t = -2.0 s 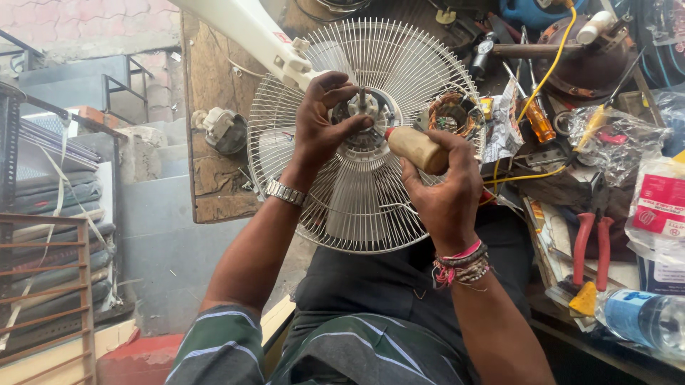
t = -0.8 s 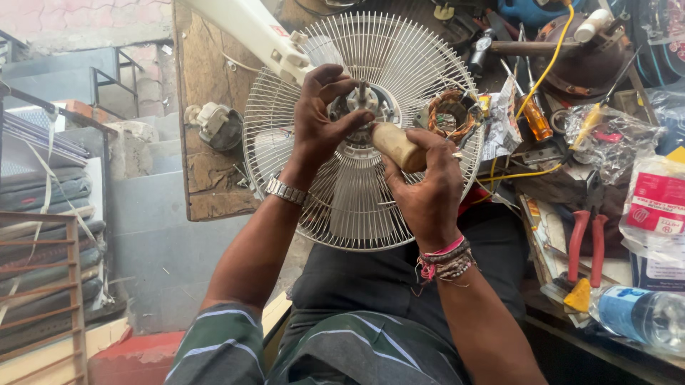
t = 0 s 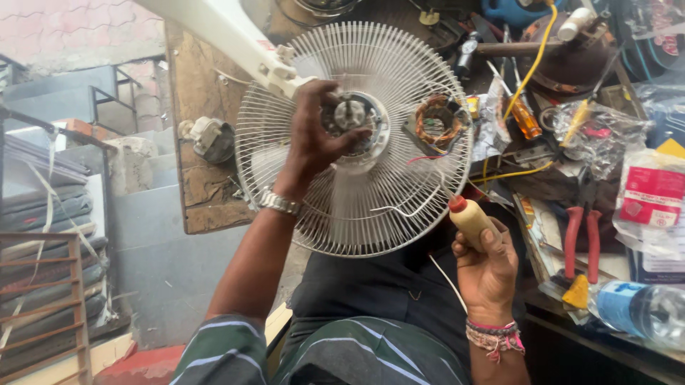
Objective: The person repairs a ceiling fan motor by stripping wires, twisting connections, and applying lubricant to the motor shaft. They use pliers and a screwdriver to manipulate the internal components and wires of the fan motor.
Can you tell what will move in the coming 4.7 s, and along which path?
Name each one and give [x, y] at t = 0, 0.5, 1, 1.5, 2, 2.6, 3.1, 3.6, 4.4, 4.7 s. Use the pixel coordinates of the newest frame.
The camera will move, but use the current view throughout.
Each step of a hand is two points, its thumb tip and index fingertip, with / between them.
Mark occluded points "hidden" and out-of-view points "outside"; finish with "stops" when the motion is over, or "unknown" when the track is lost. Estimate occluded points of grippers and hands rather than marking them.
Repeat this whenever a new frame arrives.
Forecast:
beige oil bottle with red cap: [474, 224] [483, 222] [464, 234] [467, 231] [508, 242] [466, 248] [465, 248] [463, 249] stops
grey motor end cover with white gearbox: [212, 140] [212, 140] [204, 144] [179, 134] [385, 208] [400, 205] [398, 205] stops
left hand: [367, 134]/[337, 84] [343, 140]/[315, 76] [212, 154]/[169, 129] [174, 122]/[152, 118] [357, 191]/[384, 186] [364, 190]/[389, 185] [358, 187]/[382, 181] [357, 184]/[379, 181] [370, 193]/[398, 196] [375, 193]/[403, 198]
right hand: [491, 233]/[485, 216] [483, 234]/[505, 215] [457, 244]/[477, 223] [463, 240]/[484, 220] [495, 261]/[541, 239] [447, 264]/[490, 235] [447, 261]/[491, 236] [442, 263]/[490, 238] [437, 265]/[482, 241] [439, 263]/[485, 241]

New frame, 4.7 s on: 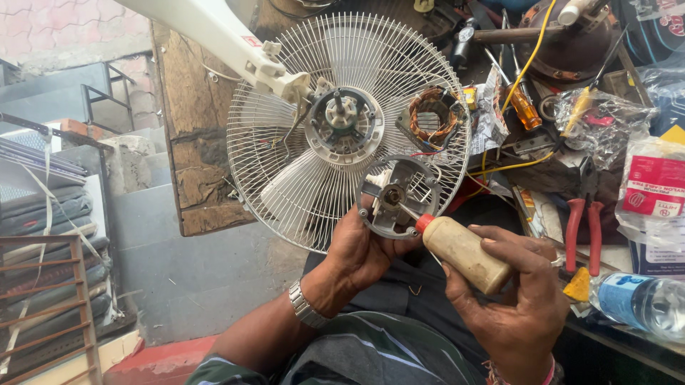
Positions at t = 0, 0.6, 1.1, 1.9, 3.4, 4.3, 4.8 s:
beige oil bottle with red cap: [464, 253] [469, 248] [469, 256] [492, 261] [462, 249] [470, 252] [468, 252]
left hand: [376, 190]/[405, 195] [376, 189]/[416, 200] [373, 189]/[414, 202] [378, 195]/[418, 204] [376, 191]/[405, 196] [371, 193]/[408, 203] [372, 193]/[410, 208]
right hand: [442, 264]/[490, 242] [447, 257]/[494, 236] [449, 267]/[495, 244] [468, 272]/[525, 248] [445, 259]/[486, 237] [449, 264]/[497, 240] [448, 261]/[494, 240]

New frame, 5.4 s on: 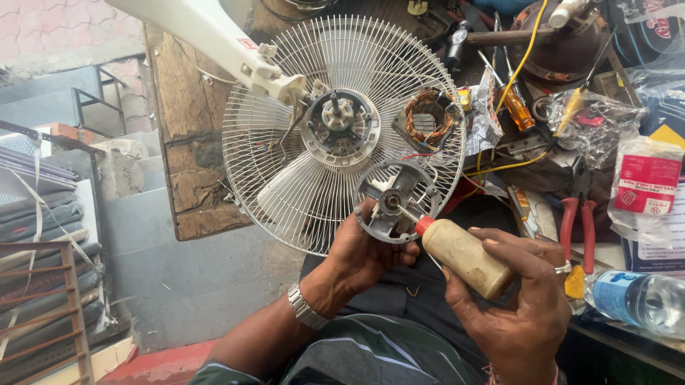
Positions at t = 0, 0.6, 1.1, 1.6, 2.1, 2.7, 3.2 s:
left hand: [374, 198]/[409, 213] [372, 194]/[409, 212] [369, 193]/[405, 209] [370, 195]/[407, 212] [371, 191]/[402, 201] [369, 192]/[397, 195] [366, 192]/[396, 194]
right hand: [445, 266]/[494, 244] [450, 263]/[496, 241] [452, 266]/[509, 243] [449, 266]/[503, 242] [449, 268]/[507, 242] [442, 267]/[497, 241] [441, 266]/[496, 241]

